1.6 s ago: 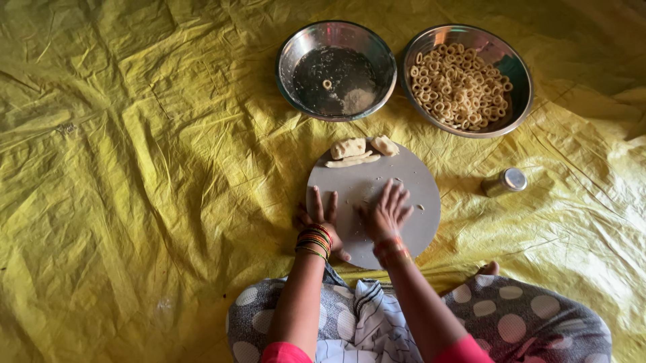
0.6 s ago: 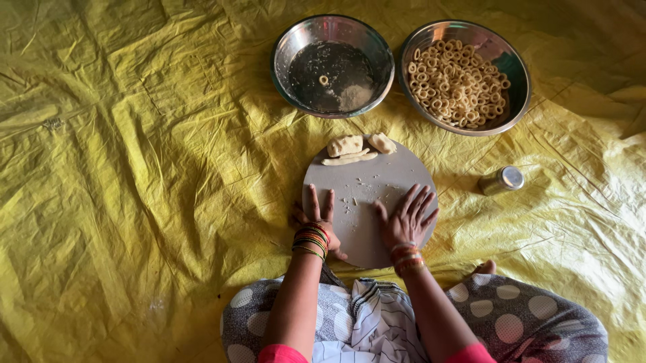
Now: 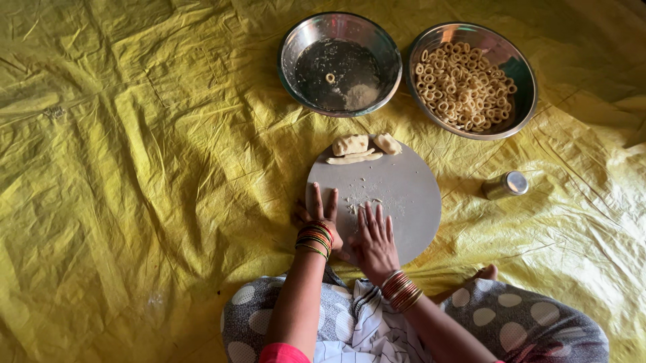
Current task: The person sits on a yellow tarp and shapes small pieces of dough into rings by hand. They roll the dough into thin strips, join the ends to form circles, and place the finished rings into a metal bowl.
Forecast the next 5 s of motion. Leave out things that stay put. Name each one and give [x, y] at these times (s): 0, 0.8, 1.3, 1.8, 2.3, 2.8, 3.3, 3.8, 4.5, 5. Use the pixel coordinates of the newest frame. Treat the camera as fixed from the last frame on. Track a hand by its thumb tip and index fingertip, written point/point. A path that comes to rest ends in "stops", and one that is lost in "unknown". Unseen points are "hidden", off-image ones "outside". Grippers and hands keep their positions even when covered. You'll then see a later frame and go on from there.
left hand: [347, 254]/[334, 188] [342, 248]/[333, 188] [364, 229]/[335, 185] [379, 217]/[380, 181] [407, 203]/[406, 169] [388, 237]/[372, 200] [391, 273]/[358, 221] [391, 242]/[358, 194] [387, 245]/[350, 211] [405, 217]/[387, 178]
right hand: [350, 237]/[361, 206] [336, 214]/[352, 181] [408, 197]/[438, 180] [403, 184]/[428, 163] [415, 184]/[437, 165] [413, 182]/[431, 165] [413, 182]/[425, 172] stops

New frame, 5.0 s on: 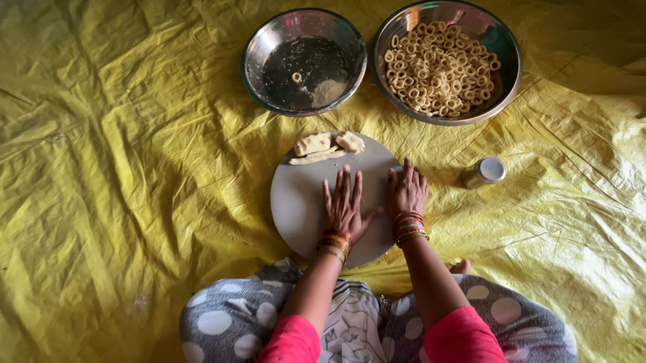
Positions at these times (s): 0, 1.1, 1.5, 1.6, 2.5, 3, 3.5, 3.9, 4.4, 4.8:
left hand: [381, 210]/[357, 170] [374, 241]/[364, 203] [381, 186]/[373, 155] [381, 182]/[374, 151] [341, 198]/[311, 172] [353, 217]/[351, 196] [377, 210]/[344, 175] [396, 187]/[388, 151] [385, 238]/[371, 194] [381, 212]/[378, 180]

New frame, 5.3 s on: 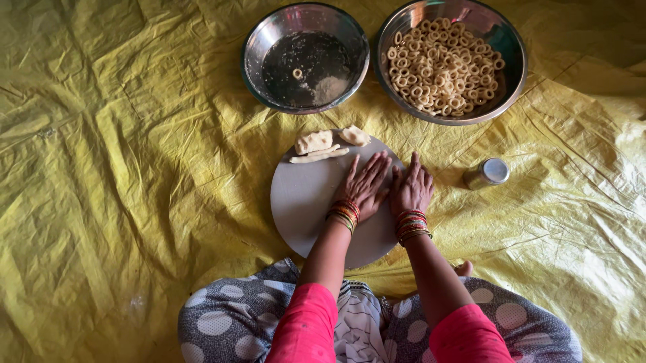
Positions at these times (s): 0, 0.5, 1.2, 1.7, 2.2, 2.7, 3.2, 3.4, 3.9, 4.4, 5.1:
left hand: [387, 190]/[387, 158] [362, 219]/[355, 190] [387, 188]/[386, 155] [384, 231]/[375, 195] [396, 194]/[395, 162] [391, 201]/[391, 171] [342, 208]/[314, 178] [349, 205]/[324, 179] [369, 227]/[367, 223] [366, 215]/[334, 182] [375, 194]/[393, 174]

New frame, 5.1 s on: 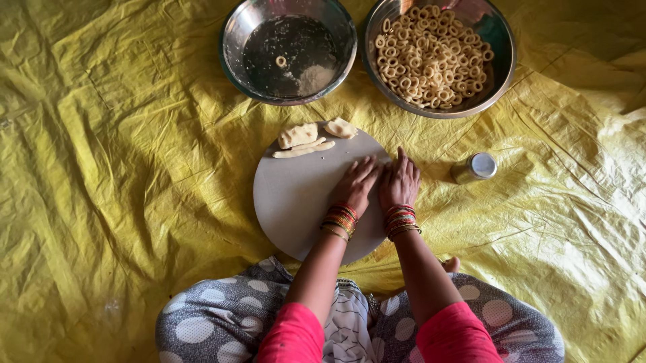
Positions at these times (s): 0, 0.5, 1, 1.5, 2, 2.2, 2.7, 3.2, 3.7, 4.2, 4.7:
left hand: [361, 184]/[378, 165] [355, 194]/[339, 165] [379, 185]/[379, 155] [364, 223]/[363, 190] [344, 203]/[326, 174] [371, 214]/[362, 178] [379, 184]/[378, 150] [369, 198]/[368, 164] [381, 189]/[383, 154] [349, 220]/[337, 179] [352, 208]/[329, 169]
right hand: [388, 165]/[402, 147] [391, 167]/[404, 147] [392, 165]/[403, 149] [389, 164]/[403, 150] [389, 165]/[404, 150] [389, 166]/[405, 151] [388, 164]/[406, 150] [392, 164]/[411, 152] [392, 165]/[410, 151] [391, 166]/[411, 152] [354, 135]/[365, 108]

